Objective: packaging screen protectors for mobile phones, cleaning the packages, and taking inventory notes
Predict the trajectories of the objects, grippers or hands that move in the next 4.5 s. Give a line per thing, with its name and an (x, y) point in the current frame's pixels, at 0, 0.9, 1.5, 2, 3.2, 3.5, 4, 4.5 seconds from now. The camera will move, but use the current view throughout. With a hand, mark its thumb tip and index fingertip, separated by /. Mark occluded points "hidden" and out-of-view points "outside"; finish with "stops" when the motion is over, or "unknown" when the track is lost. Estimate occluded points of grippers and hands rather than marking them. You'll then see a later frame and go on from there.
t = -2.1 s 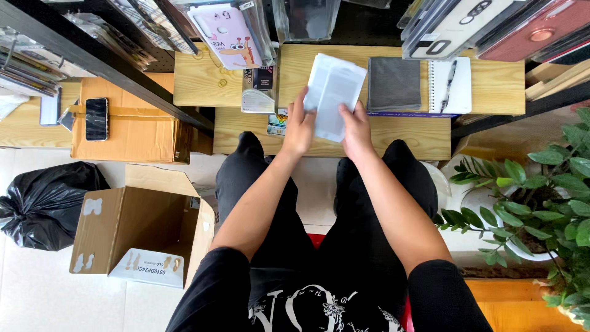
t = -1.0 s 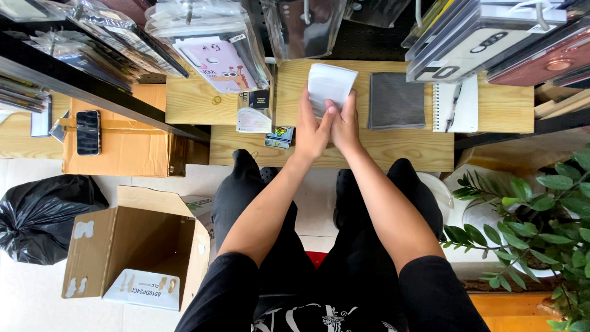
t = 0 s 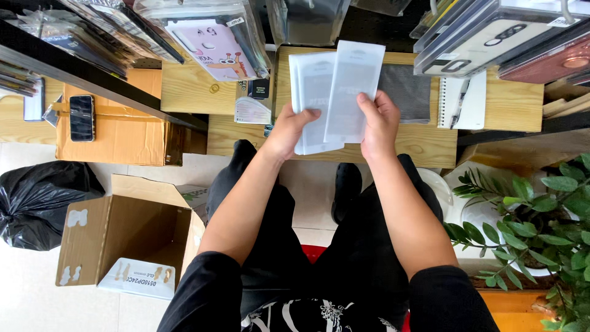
stack of white-sleeved screen protectors: (336, 98) (331, 100) (331, 99) (332, 99) (328, 90) (328, 87) (349, 83) (360, 87)
black holographic tempered glass box: (256, 91) (256, 91) (256, 91) (256, 91) (256, 91) (256, 91) (279, 83) (311, 91)
left hand: (322, 110)/(323, 97) (328, 110)/(325, 94) (326, 107)/(325, 95) (324, 100)/(325, 95) (332, 102)/(312, 78) (327, 96)/(315, 72) (287, 116)/(264, 77) (310, 134)/(300, 75)
right hand: (358, 93)/(360, 94) (343, 96)/(348, 93) (340, 97)/(344, 93) (341, 96)/(344, 91) (316, 100)/(330, 78) (321, 98)/(335, 74) (340, 91)/(356, 73) (356, 95)/(364, 73)

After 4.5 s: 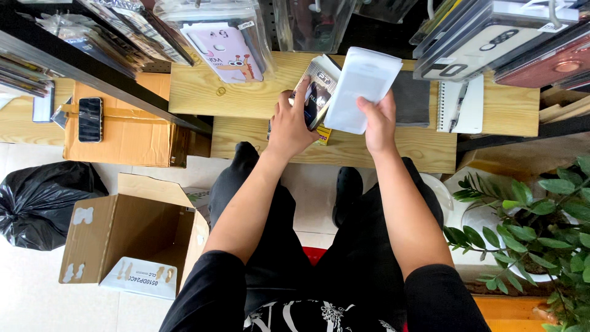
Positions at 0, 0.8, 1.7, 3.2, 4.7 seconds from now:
stack of white-sleeved screen protectors: (362, 89) (371, 89) (357, 96) (347, 91) (338, 94)
black holographic tempered glass box: (315, 92) (324, 98) (310, 126) (325, 117) (338, 104)
left hand: (313, 135)/(304, 78) (336, 132)/(308, 71) (290, 98)/(303, 90) (315, 105)/(322, 83) (335, 108)/(325, 72)
right hand: (359, 96)/(366, 75) (369, 97)/(378, 75) (357, 99)/(363, 82) (342, 107)/(349, 90) (342, 103)/(347, 105)

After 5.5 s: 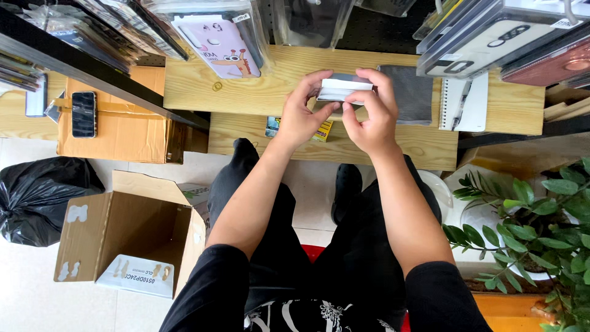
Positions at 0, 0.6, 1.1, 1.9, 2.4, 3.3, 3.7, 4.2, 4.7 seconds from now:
left hand: (338, 105)/(329, 71) (335, 105)/(328, 68) (324, 90)/(326, 85) (327, 96)/(331, 79) (324, 88)/(321, 71) (325, 92)/(315, 83) (325, 91)/(321, 77) (324, 92)/(327, 81) (327, 94)/(331, 78)
right hand: (347, 101)/(348, 102) (347, 101)/(351, 99) (349, 92)/(364, 87) (360, 90)/(361, 83) (360, 87)/(359, 81) (362, 86)/(361, 80) (359, 90)/(357, 85) (354, 90)/(353, 84) (346, 93)/(349, 77)

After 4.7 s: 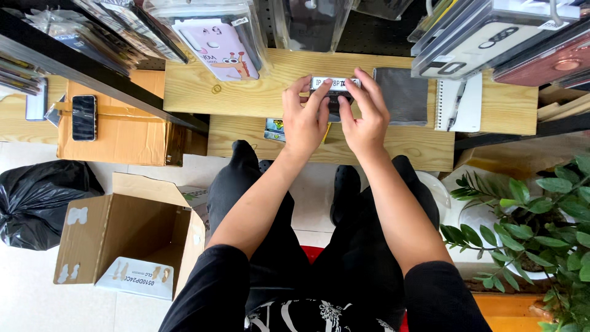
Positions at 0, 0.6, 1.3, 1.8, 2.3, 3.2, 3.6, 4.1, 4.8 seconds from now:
black holographic tempered glass box: (334, 98) (335, 99) (334, 98) (326, 120) (330, 134) (330, 136) (316, 121) (311, 114) (313, 113)
left hand: (324, 96)/(328, 80) (325, 103)/(328, 89) (331, 98)/(317, 71) (322, 100)/(311, 73) (331, 108)/(325, 89) (313, 92)/(336, 84) (288, 85)/(307, 81) (286, 79)/(302, 73) (291, 80)/(304, 77)
right hand: (343, 95)/(346, 80) (337, 108)/(349, 84) (350, 98)/(365, 73) (346, 101)/(352, 81) (351, 99)/(351, 85) (344, 99)/(350, 95) (329, 111)/(334, 101) (312, 153)/(312, 127) (313, 155)/(314, 121)

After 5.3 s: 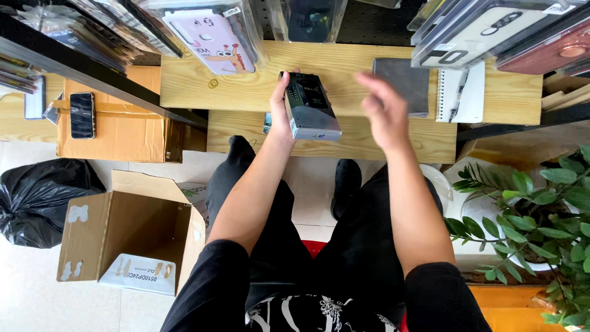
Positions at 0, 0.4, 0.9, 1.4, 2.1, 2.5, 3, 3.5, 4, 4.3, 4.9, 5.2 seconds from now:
black holographic tempered glass box: (311, 106) (311, 126) (307, 160) (305, 157) (311, 161) (301, 170) (304, 174) (285, 142) (308, 158) (315, 151) (302, 151) (299, 157)
gray cleaning cloth: (406, 83) (398, 87) (402, 127) (302, 192) (364, 128) (376, 140) (308, 147) (328, 200) (343, 183) (343, 176) (314, 148) (310, 138)
left hand: (288, 71)/(302, 67) (294, 84)/(319, 78) (283, 121)/(310, 108) (285, 124)/(309, 108) (296, 127)/(313, 108) (286, 136)/(308, 119) (298, 127)/(311, 115) (255, 106)/(274, 97) (273, 117)/(295, 108) (298, 117)/(298, 104) (283, 115)/(286, 108) (291, 122)/(300, 117)
right hand: (362, 97)/(357, 78) (406, 95)/(427, 87) (401, 135)/(410, 119) (291, 228)/(287, 200) (378, 141)/(370, 126) (399, 149)/(395, 132) (306, 178)/(302, 148) (339, 210)/(330, 199) (326, 185)/(332, 175) (328, 189)/(338, 168) (312, 170)/(297, 165) (309, 169)/(301, 147)

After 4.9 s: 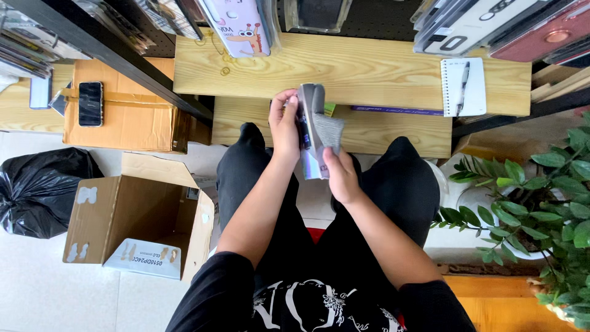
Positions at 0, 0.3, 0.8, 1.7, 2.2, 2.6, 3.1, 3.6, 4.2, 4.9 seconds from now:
black holographic tempered glass box: (310, 134) (305, 141) (297, 157) (307, 134) (330, 133) (341, 143) (341, 138) (336, 140) (289, 114) (290, 116)
gray cleaning cloth: (324, 124) (320, 116) (309, 116) (335, 128) (360, 109) (370, 99) (375, 100) (351, 115) (358, 117) (341, 126)
left hand: (292, 98)/(295, 92) (299, 106)/(307, 102) (284, 102)/(312, 91) (279, 96)/(304, 81) (313, 114)/(328, 90) (324, 122)/(343, 103) (333, 132)/(349, 115) (329, 139)/(341, 116) (249, 100)/(280, 86) (251, 101)/(283, 90)
right hand: (321, 146)/(306, 143) (318, 147)/(310, 127) (301, 159)/(292, 131) (337, 143)/(324, 129) (362, 122)/(356, 103) (376, 117)/(372, 97) (378, 128)/(377, 110) (362, 146)/(347, 120) (366, 129)/(357, 124) (362, 115)/(361, 117)

